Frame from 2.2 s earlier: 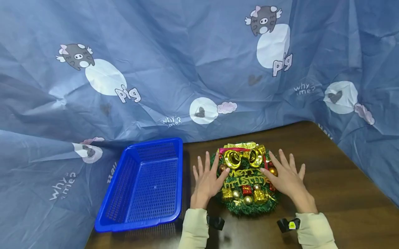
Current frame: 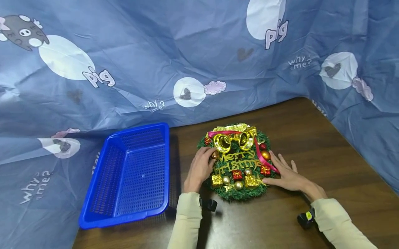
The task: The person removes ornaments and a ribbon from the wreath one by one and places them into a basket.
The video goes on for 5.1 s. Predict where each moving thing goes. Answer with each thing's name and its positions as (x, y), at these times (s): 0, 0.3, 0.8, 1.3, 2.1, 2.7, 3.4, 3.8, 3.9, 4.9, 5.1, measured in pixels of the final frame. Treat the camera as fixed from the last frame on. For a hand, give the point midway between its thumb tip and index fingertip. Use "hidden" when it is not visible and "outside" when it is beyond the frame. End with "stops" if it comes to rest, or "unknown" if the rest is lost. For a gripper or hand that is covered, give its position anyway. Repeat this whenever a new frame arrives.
bronze ball ornament: (214, 155) (215, 155) (215, 155) (215, 155) (214, 154) (212, 151) (210, 146) (206, 142) (204, 141) (185, 134) (181, 133)
left hand: (214, 151) (214, 152) (214, 152) (214, 152) (213, 150) (211, 147) (208, 142) (204, 138) (203, 138) (184, 131) (181, 131)

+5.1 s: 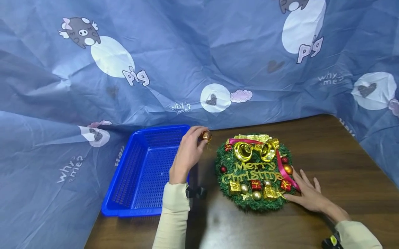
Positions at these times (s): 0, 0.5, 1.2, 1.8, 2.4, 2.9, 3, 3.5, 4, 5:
bronze ball ornament: (206, 136) (196, 136) (181, 135) (174, 138) (173, 145) (173, 153) (173, 154) stops
left hand: (206, 133) (196, 133) (181, 132) (174, 136) (174, 142) (175, 150) (175, 153) (174, 155) (175, 153) (174, 144)

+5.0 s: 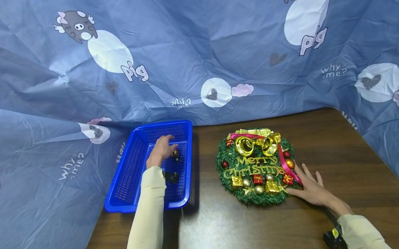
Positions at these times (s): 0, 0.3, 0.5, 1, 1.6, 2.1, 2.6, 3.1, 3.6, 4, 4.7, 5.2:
small dark red ball ornament: (224, 164) (224, 164) (224, 164) (224, 164) (224, 164) (224, 164) (224, 164) (224, 164) (225, 164) (226, 163) (226, 162) (222, 156)
left hand: (175, 140) (178, 134) (182, 131) (199, 129) (208, 133) (214, 137) (221, 143) (225, 150) (227, 157) (224, 162) (223, 161) (222, 155)

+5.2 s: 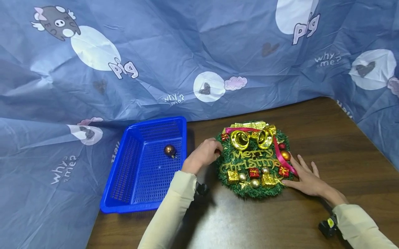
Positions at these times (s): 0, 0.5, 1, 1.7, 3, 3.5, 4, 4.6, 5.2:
small dark red ball ornament: (218, 151) (212, 145) (209, 143) (199, 140) (173, 148) (169, 155) (167, 158) stops
left hand: (217, 151) (213, 145) (210, 142) (199, 139) (174, 145) (171, 156) (168, 158) (163, 153) (171, 142)

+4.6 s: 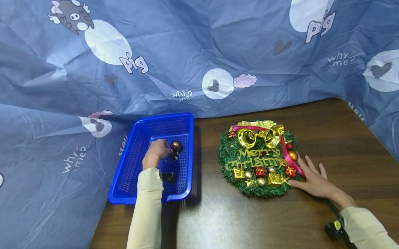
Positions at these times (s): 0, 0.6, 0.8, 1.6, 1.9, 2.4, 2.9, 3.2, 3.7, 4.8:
left hand: (170, 149) (178, 137) (182, 136) (206, 135) (213, 137) (225, 141) (236, 148) (240, 151) (244, 158) (249, 170)

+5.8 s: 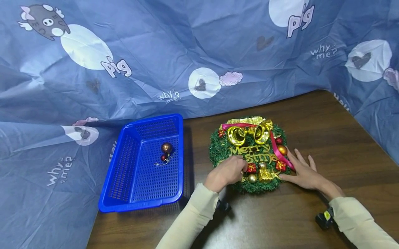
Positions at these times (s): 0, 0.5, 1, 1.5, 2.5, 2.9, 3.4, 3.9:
small pale gold ball ornament: (242, 172) (241, 169) (240, 164) (237, 161) (228, 150) (224, 147) (213, 142) (197, 135)
left hand: (236, 170) (238, 167) (238, 162) (236, 158) (228, 149) (224, 146) (213, 141) (196, 133)

